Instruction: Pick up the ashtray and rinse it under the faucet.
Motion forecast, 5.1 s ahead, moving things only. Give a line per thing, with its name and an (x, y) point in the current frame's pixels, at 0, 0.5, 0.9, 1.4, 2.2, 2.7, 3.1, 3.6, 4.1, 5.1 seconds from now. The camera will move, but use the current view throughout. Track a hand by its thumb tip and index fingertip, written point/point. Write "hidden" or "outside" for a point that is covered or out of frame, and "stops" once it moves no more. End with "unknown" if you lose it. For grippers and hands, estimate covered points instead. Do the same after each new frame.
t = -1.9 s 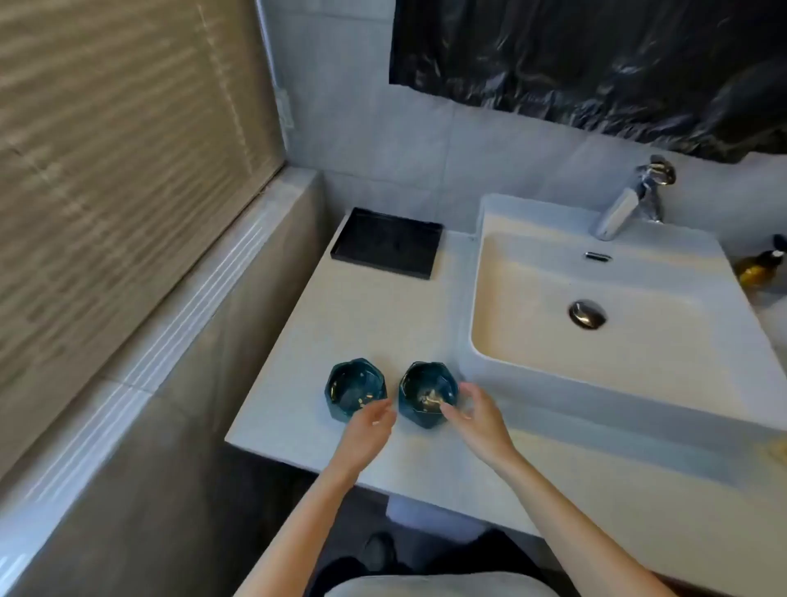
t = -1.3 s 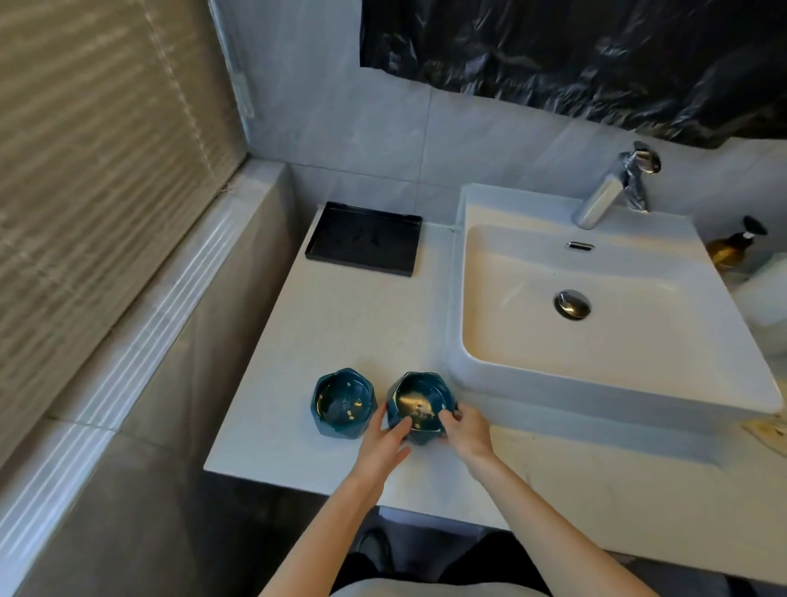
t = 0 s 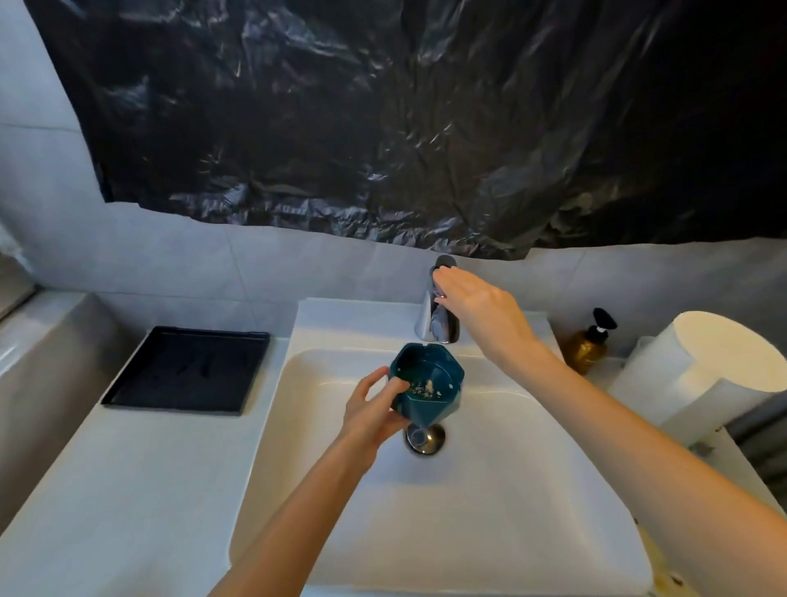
teal ceramic ashtray: (425, 383) (439, 365) (441, 362) (430, 373) (425, 371) (457, 391) (462, 372) (441, 372) (426, 359) (415, 366)
left hand: (408, 384)/(394, 370) (421, 364)/(413, 348) (425, 361)/(417, 342) (422, 361)/(416, 358) (426, 357)/(423, 340) (438, 391)/(439, 394) (436, 387)/(440, 346) (427, 368)/(431, 353) (410, 353)/(409, 331) (411, 354)/(407, 331)
right hand: (448, 316)/(440, 280) (456, 285)/(432, 256) (477, 333)/(471, 337) (452, 375)/(445, 359) (448, 368)/(456, 346) (467, 373)/(466, 375) (484, 369)/(481, 344) (462, 358)/(469, 345) (430, 398)/(405, 374) (456, 397)/(441, 385)

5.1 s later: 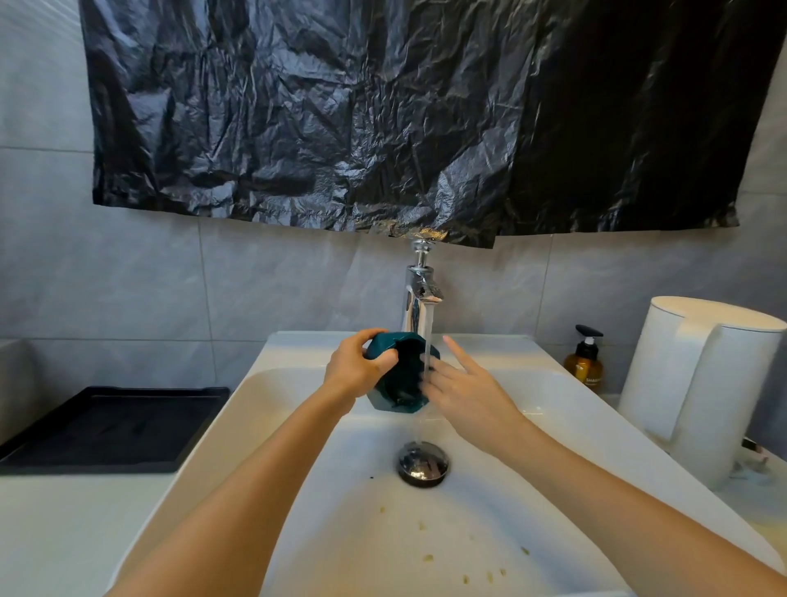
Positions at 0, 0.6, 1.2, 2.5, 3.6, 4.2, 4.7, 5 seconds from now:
left hand: (395, 346)/(388, 329) (396, 350)/(386, 352) (398, 350)/(389, 354) (405, 361)/(388, 374) (408, 358)/(400, 366) (402, 360)/(395, 368) (402, 360)/(397, 366) (394, 362)/(398, 355)
right hand: (453, 402)/(433, 389) (421, 410)/(418, 400) (437, 420)/(435, 411) (405, 418)/(396, 370) (410, 416)/(414, 403) (438, 420)/(435, 409) (431, 431)/(426, 424) (442, 414)/(437, 418)

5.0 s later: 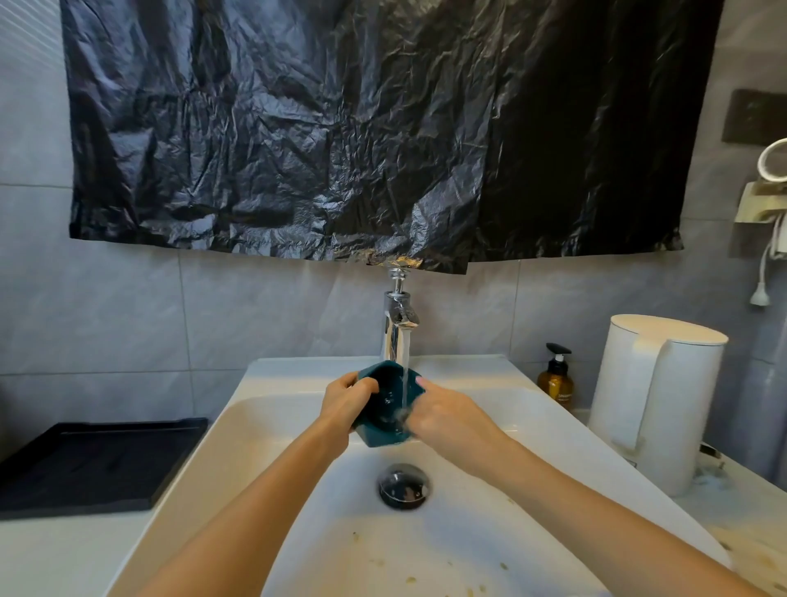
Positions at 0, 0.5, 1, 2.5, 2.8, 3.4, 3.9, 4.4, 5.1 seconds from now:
teal ceramic ashtray: (387, 402) (411, 417) (423, 421) (408, 390) (413, 384) (438, 396) (433, 401) (427, 400) (422, 397)
left hand: (374, 386)/(378, 379) (393, 397)/(402, 394) (393, 403)/(419, 385) (409, 362)/(414, 367) (414, 364)/(419, 363) (418, 352)/(424, 342) (414, 346)/(434, 357) (399, 351)/(423, 366) (419, 362)/(411, 360)
right hand: (422, 436)/(417, 439) (427, 386)/(411, 380) (441, 392)/(433, 383) (410, 409)/(414, 357) (419, 360)/(402, 368) (426, 366)/(418, 382) (419, 375)/(416, 381) (412, 375)/(410, 374) (405, 362)/(410, 373)

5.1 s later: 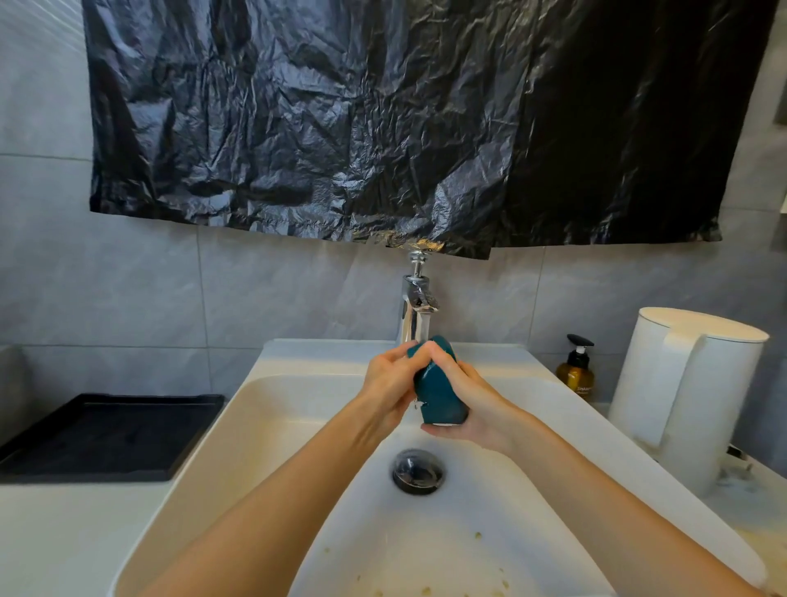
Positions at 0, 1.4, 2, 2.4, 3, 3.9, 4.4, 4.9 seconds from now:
teal ceramic ashtray: (439, 383) (435, 383) (438, 383) (445, 383) (443, 371) (400, 382) (425, 390) (419, 388)
left hand: (438, 348)/(429, 346) (429, 331)/(440, 339) (421, 328)/(440, 347) (428, 332)/(445, 346) (439, 332)/(436, 319) (381, 340)/(398, 365) (417, 331)/(428, 359) (407, 345)/(418, 361)
right hand: (423, 347)/(427, 359) (414, 371)/(418, 337) (421, 366)/(428, 341) (428, 367)/(431, 335) (437, 345)/(430, 350) (401, 363)/(409, 333) (422, 342)/(401, 333) (414, 331)/(394, 344)

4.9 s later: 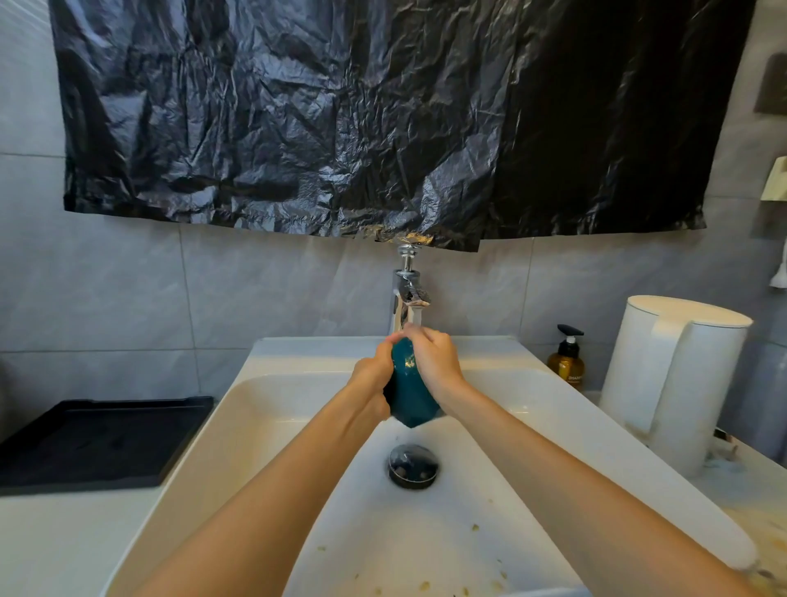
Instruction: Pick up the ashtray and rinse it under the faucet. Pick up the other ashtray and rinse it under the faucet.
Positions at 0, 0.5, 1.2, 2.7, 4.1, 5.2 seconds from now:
teal ceramic ashtray: (412, 384) (397, 377) (410, 372) (370, 378) outside outside
left hand: (399, 340)/(410, 357) (372, 341)/(389, 357) (383, 326)/(407, 350) (309, 328)/(333, 379) outside outside
right hand: (405, 326)/(386, 340) (403, 331)/(390, 336) (436, 257)/(403, 238) (339, 321)/(367, 346) outside outside

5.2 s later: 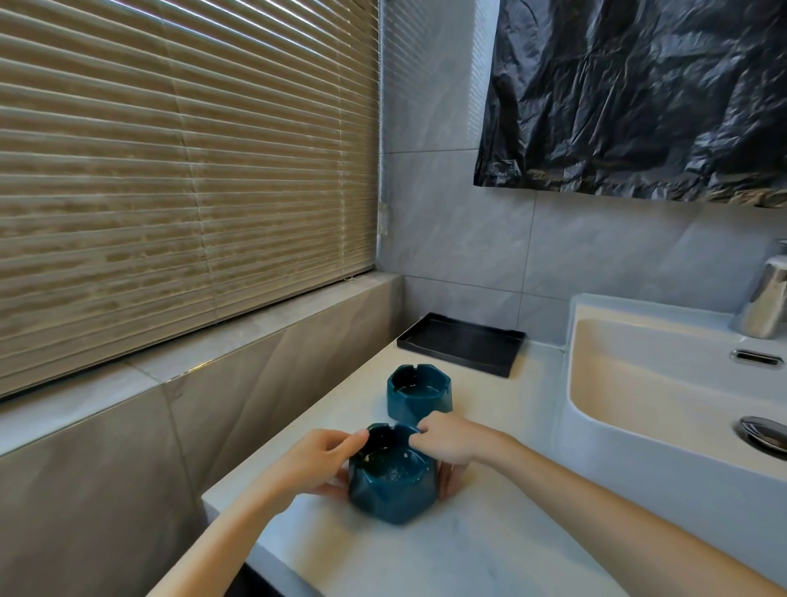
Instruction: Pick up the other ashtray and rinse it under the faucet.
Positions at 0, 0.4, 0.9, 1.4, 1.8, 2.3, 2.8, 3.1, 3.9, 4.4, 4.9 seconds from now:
teal ceramic ashtray: (392, 473) (413, 419) (646, 305) (766, 345) outside outside outside (785, 329) (769, 330) (766, 337) (777, 339)
chrome faucet handle: (782, 245) (782, 245) (782, 245) (782, 245) outside outside outside outside stops
left hand: (368, 429)/(375, 447) (389, 395)/(396, 383) (623, 278)/(631, 281) (757, 318)/(749, 323) (780, 312)/(782, 320) (786, 305)/outside (782, 304)/(776, 304) (772, 306)/(759, 294) (766, 317)/(765, 286) (762, 320)/(761, 292) (753, 314)/(756, 311)
right hand: (415, 438)/(430, 451) (438, 381)/(450, 404) (704, 248)/(684, 282) outside outside outside outside outside outside outside/(766, 359) (774, 370)/(763, 349)

